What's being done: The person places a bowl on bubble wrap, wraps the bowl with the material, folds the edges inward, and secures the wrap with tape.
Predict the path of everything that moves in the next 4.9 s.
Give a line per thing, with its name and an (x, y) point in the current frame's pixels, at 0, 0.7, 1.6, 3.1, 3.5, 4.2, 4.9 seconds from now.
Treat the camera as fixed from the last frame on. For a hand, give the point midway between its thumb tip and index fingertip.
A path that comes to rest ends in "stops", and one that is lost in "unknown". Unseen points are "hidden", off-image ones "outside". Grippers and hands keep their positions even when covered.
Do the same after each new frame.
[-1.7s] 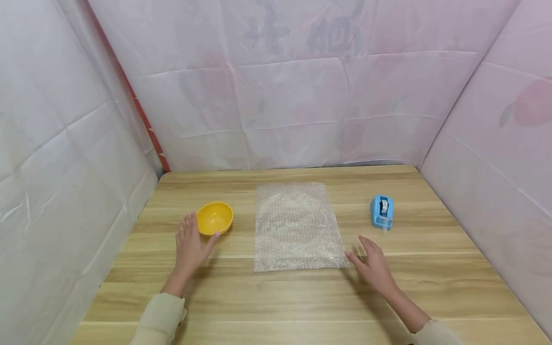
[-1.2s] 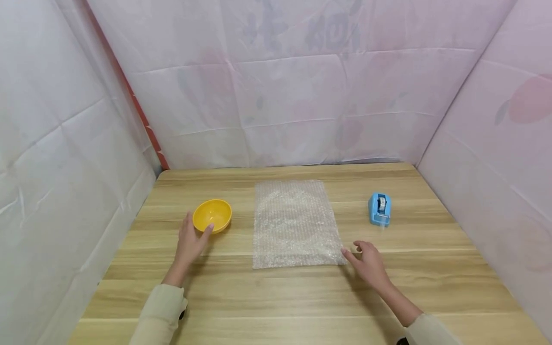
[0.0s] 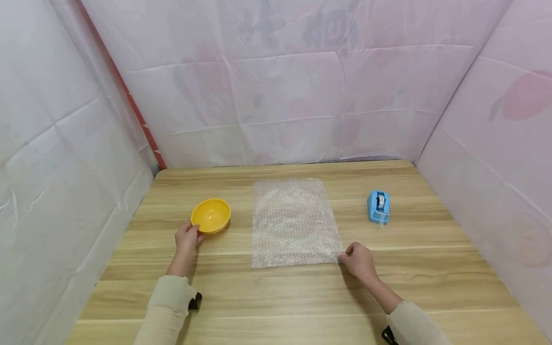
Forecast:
yellow bowl: (210, 216) (210, 216) (225, 210) (273, 208) (283, 208) (291, 207) (292, 209)
left hand: (200, 227) (199, 227) (216, 220) (265, 214) (275, 214) (284, 214) (285, 215)

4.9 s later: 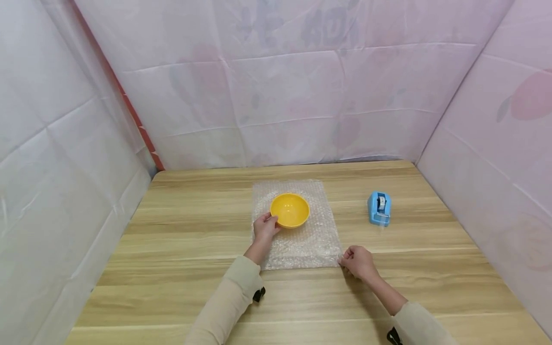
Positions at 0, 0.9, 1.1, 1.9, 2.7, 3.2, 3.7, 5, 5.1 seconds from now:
bubble wrap sheet: (294, 228) (294, 228) (294, 228) (291, 227) (289, 219) stops
left hand: (283, 217) (283, 218) (283, 218) (283, 218) (284, 218) (281, 217) (265, 210) (258, 204) (258, 203)
right hand: (354, 267) (344, 255) (339, 254) (328, 233) (312, 216) (303, 232) stops

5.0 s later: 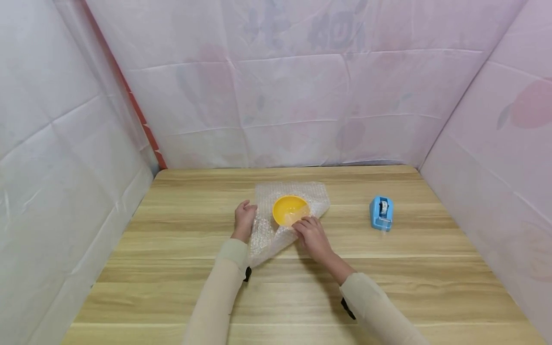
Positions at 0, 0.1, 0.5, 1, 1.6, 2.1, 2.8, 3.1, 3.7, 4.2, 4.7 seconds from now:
left hand: (259, 204) (259, 204) (263, 200) (267, 193) (276, 187) (278, 191) (285, 192) (285, 193) (293, 208) (293, 217) (291, 218)

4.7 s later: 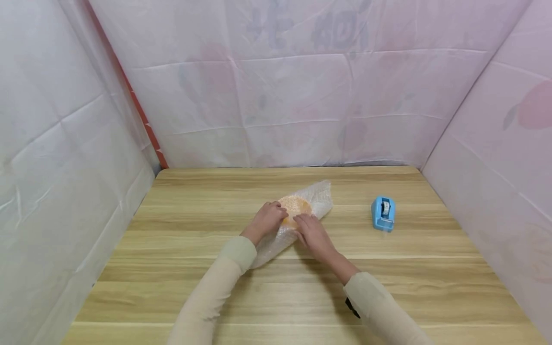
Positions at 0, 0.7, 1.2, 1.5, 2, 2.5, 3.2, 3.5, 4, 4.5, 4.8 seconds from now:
left hand: (293, 219) (286, 225) (279, 253) (268, 264) (259, 270) (260, 258) (264, 245) (269, 241) (281, 227) (292, 212) (298, 207)

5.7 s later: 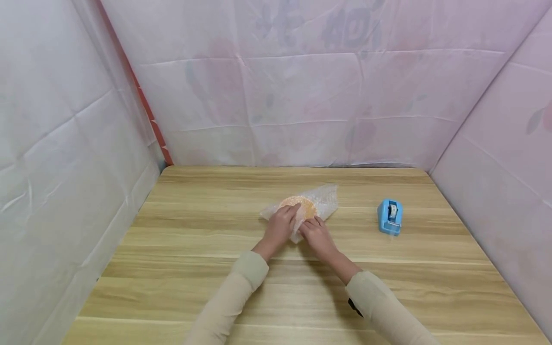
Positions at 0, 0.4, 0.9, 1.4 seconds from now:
left hand: (307, 211) (306, 228) (310, 232) (312, 237)

